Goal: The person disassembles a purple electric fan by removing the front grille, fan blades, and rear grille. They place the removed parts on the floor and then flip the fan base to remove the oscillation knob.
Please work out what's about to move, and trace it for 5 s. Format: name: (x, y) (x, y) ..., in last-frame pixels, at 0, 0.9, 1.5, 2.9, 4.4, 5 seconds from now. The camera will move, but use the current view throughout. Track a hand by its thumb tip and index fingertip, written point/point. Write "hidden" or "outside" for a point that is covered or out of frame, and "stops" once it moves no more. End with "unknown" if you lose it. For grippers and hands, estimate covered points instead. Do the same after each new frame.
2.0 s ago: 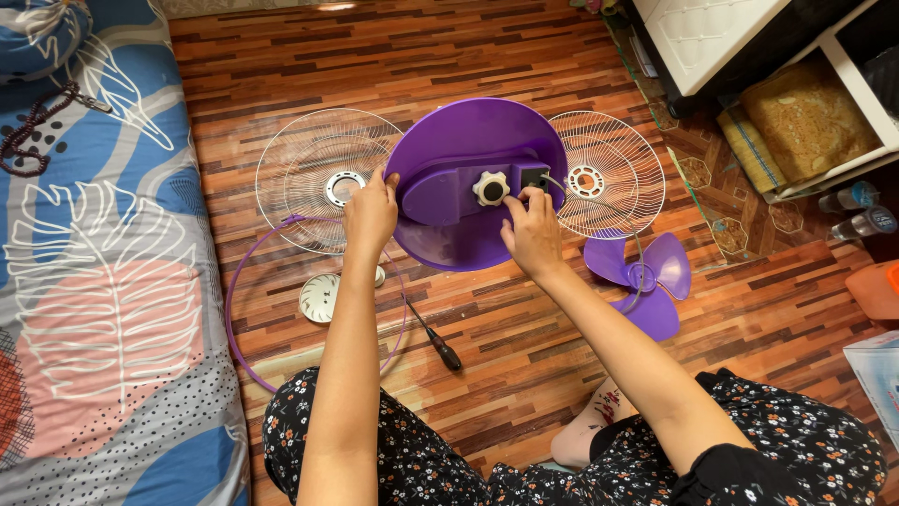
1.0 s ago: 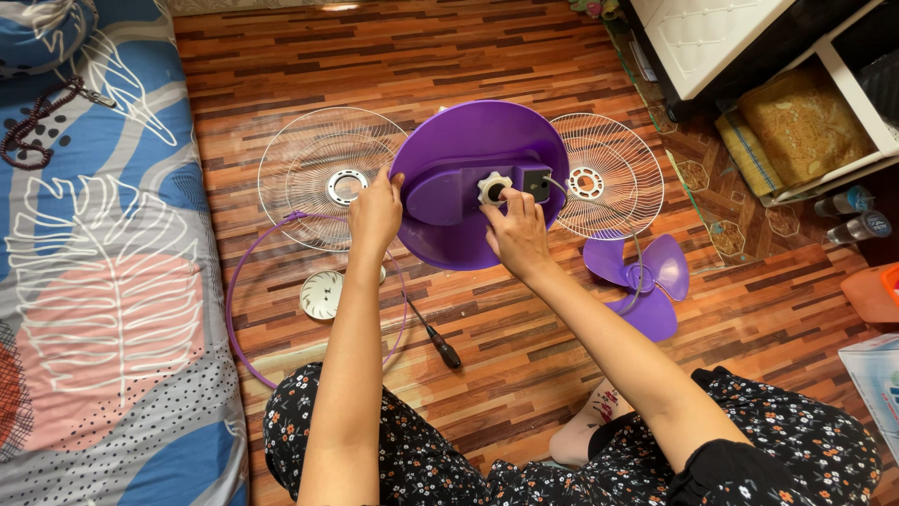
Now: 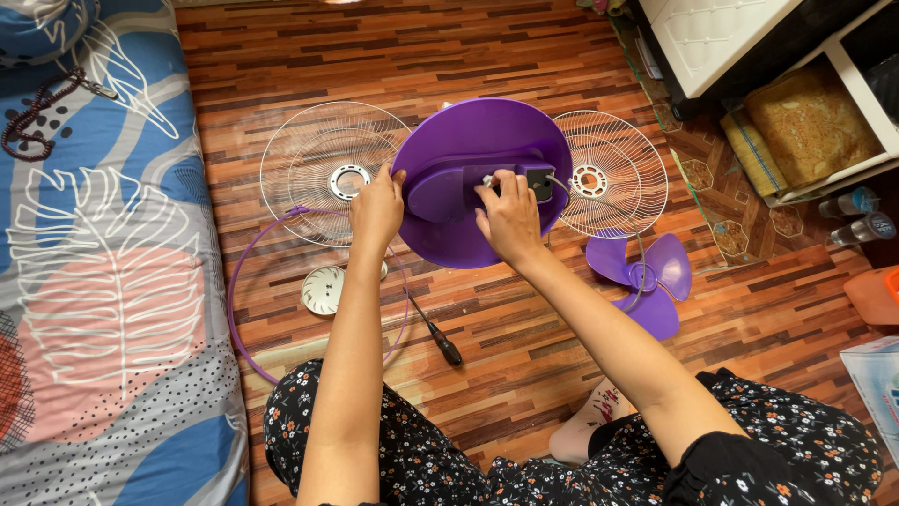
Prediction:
white scalloped locking knob: (494, 187) (498, 189) (498, 189) (498, 189) (496, 189) (515, 220)
right hand: (478, 212)/(479, 188) (499, 209)/(515, 181) (496, 212)/(487, 179) (478, 226)/(478, 194) (490, 202)/(506, 174) (509, 234)/(520, 209)

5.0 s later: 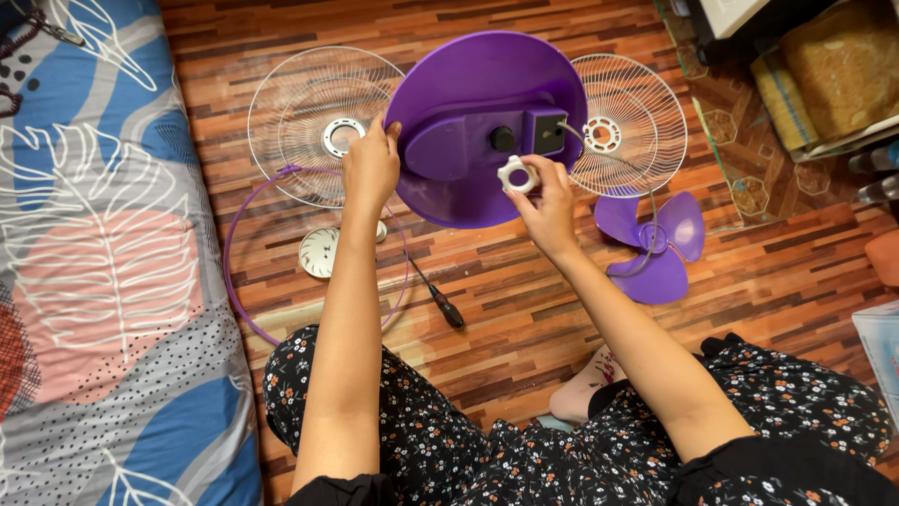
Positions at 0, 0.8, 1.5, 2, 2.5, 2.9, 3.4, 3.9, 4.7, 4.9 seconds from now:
purple round fan base: (485, 129) (497, 140) (501, 135) (500, 132) (488, 142) (484, 142) (478, 148) (475, 155) (483, 159) (487, 164)
white scalloped locking knob: (517, 176) (471, 264) hidden hidden (389, 268) stops
white fan stand with motor: hidden hidden (424, 81) (423, 79) (456, 56) (464, 48) (473, 52) (486, 56) stops
left hand: (395, 123)/(390, 117) (402, 133)/(398, 128) (407, 139)/(400, 139) (409, 135)/(403, 135) (398, 141)/(393, 144) (396, 133)/(392, 131) (390, 136)/(385, 138) (422, 175)/(387, 155) (430, 179)/(399, 155) (434, 184)/(405, 161)
right hand: (511, 190)/(524, 161) (476, 273)/(484, 263) (391, 261)/(394, 251) (396, 263)/(395, 251) (473, 259)/(476, 252) (572, 154)/(610, 120) (537, 159)/(549, 119) (534, 167)/(541, 140) (541, 163)/(550, 134) (544, 166)/(556, 138)

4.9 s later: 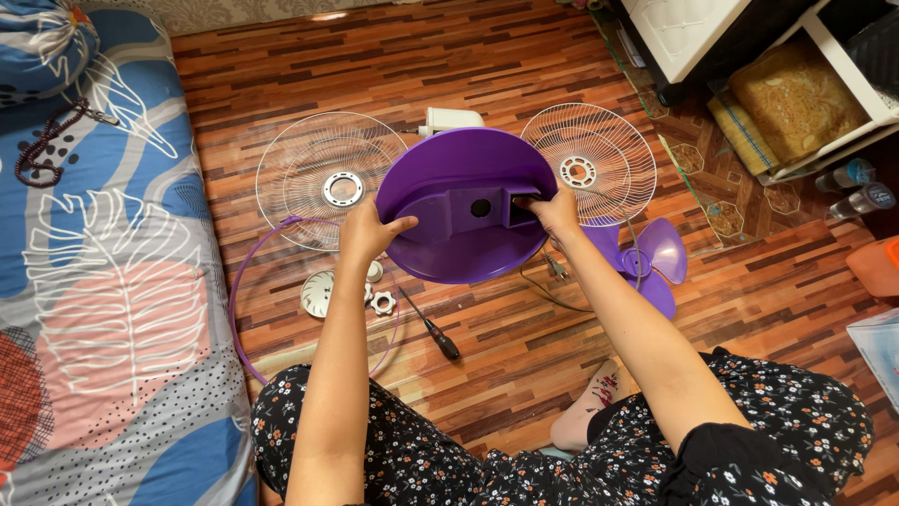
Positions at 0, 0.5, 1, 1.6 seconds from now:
purple round fan base: (465, 205) (483, 217) (484, 223) (488, 256)
white fan stand with motor: (454, 121) (453, 135) (453, 134) (462, 152)
left hand: (417, 224)/(392, 207) (439, 236)/(404, 223) (442, 244)/(408, 226) (442, 273)/(416, 238)
right hand: (517, 203)/(525, 180) (531, 214)/(537, 202) (531, 215)/(537, 201) (535, 242)/(542, 226)

